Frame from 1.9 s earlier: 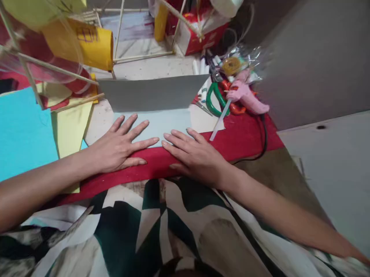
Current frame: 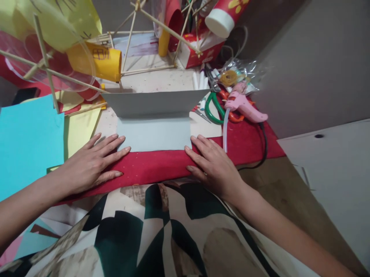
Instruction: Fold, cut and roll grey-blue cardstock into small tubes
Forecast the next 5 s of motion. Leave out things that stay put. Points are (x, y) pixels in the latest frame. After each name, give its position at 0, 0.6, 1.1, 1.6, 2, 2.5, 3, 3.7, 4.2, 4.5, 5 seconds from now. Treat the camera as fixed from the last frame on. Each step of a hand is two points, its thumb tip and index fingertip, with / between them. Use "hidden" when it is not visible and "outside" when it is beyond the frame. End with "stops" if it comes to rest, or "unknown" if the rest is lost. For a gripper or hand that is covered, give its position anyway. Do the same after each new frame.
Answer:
grey-blue cardstock sheet: (154, 120) (152, 122) (153, 121) (159, 119) (159, 115) (151, 110) (151, 112) (154, 124) (155, 111) (153, 116) (156, 124)
left hand: (121, 172)/(129, 151) (111, 131)/(112, 125) (123, 123)/(116, 110) (128, 121)/(122, 121) (133, 115)/(130, 114) (122, 107)/(121, 108) (127, 116)/(121, 112) (121, 113)/(116, 115) (96, 86)/(112, 90) (118, 108)/(125, 109) (123, 117)/(128, 110)
right hand: (189, 163)/(184, 150) (220, 140)/(215, 117) (182, 112)/(178, 105) (185, 97)/(184, 98) (193, 86)/(187, 95) (172, 110)/(193, 102) (172, 107)/(182, 100) (177, 109)/(181, 108) (183, 103)/(189, 103) (185, 108)/(182, 114) (175, 100)/(167, 97)

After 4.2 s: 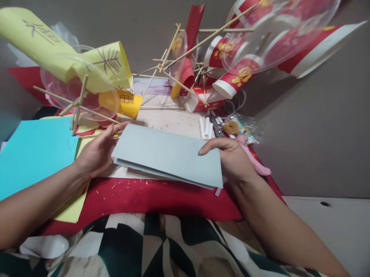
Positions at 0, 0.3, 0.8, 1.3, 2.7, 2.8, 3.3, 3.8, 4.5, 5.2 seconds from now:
grey-blue cardstock sheet: (169, 155) (165, 156) (167, 166) (167, 186) (151, 157) (141, 163) (143, 179) (149, 163) (156, 183) (157, 178)
left hand: (119, 125)/(131, 127) (134, 145)/(139, 143) (138, 155)/(142, 146) (140, 160)/(142, 156) (127, 152)/(136, 158) (129, 156)/(136, 155) (134, 173)/(141, 170) (138, 180)/(140, 176) (142, 192)/(139, 197) (138, 177)/(122, 189)
right hand: (195, 152)/(201, 152) (196, 155)/(193, 160) (190, 151)/(182, 144) (143, 163)/(161, 172) (175, 161)/(183, 175) (166, 169)/(179, 182) (148, 159)/(160, 168) (165, 151)/(166, 162) (168, 157)/(169, 141) (183, 144)/(192, 143)

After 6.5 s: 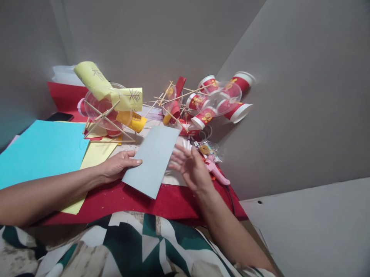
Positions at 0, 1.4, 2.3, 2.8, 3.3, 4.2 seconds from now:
grey-blue cardstock sheet: (152, 161) (158, 162) (155, 148) (192, 125) (167, 141) (170, 129)
left hand: (145, 163)/(147, 159) (148, 174)/(148, 180) (148, 160)/(144, 169) (148, 159)/(146, 165) (152, 152)/(159, 173) (152, 170)/(149, 179)
right hand: (192, 145)/(175, 146) (180, 141)/(179, 153) (167, 143)/(165, 155) (206, 133)/(208, 155) (162, 158)/(158, 155) (188, 137)/(180, 150)

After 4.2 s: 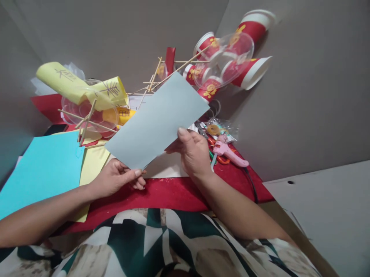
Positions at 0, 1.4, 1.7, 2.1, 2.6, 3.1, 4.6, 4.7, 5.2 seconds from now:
grey-blue cardstock sheet: (157, 122) (146, 159) (150, 155) (155, 155) (162, 160) (159, 158) (174, 127) (165, 128) (166, 149)
left hand: (145, 173)/(145, 182) (126, 130)/(128, 148) unknown
right hand: (178, 128)/(174, 143) (161, 151)/(169, 163) (164, 142)/(166, 154) (166, 138)/(175, 154) (176, 129)/(171, 149) (180, 121)/(182, 142) (208, 114)/(195, 126) (203, 115)/(197, 128) (199, 152)/(201, 141)

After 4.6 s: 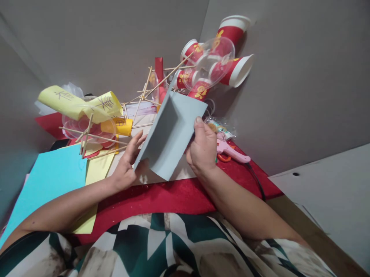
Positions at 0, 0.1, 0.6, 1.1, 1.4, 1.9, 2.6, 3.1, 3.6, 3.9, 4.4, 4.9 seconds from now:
grey-blue cardstock sheet: (168, 132) (160, 133) (164, 154) (163, 163) (162, 161) (170, 154) stops
left hand: (150, 161)/(144, 131) (143, 151)/(144, 139) (147, 146)/(147, 144) (146, 147)/(146, 152) (149, 147)/(149, 149) (144, 145)/(145, 142) (143, 164)/(139, 148) (143, 163)/(142, 147) unknown
right hand: (198, 116)/(188, 129) (193, 118)/(191, 131) (196, 154)/(197, 142) (200, 179)/(201, 175) (205, 181)/(203, 179) (203, 171)/(214, 176) (197, 169)/(197, 153) (197, 169)/(190, 157) (177, 192)/(167, 182) (169, 194)/(160, 182) stops

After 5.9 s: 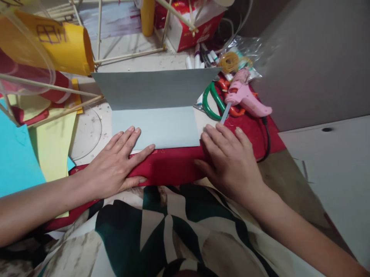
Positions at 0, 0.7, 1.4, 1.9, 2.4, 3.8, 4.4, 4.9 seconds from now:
grey-blue cardstock sheet: (154, 110) (152, 113) (151, 117) (164, 118) (165, 132) (154, 124) (157, 123) (154, 116)
left hand: (144, 176)/(154, 146) (141, 168)/(146, 140) (88, 115)/(112, 115) (119, 140)/(122, 121) (121, 146)/(123, 124) (117, 130)/(111, 121) (120, 132)/(112, 115) (116, 130)/(96, 127)
right hand: (195, 156)/(197, 135) (190, 141)/(180, 140) (217, 151)/(204, 148) (253, 153)/(266, 127) (202, 135)/(211, 133) (176, 119)/(177, 117) (188, 109)/(185, 108) (196, 117)/(196, 116)

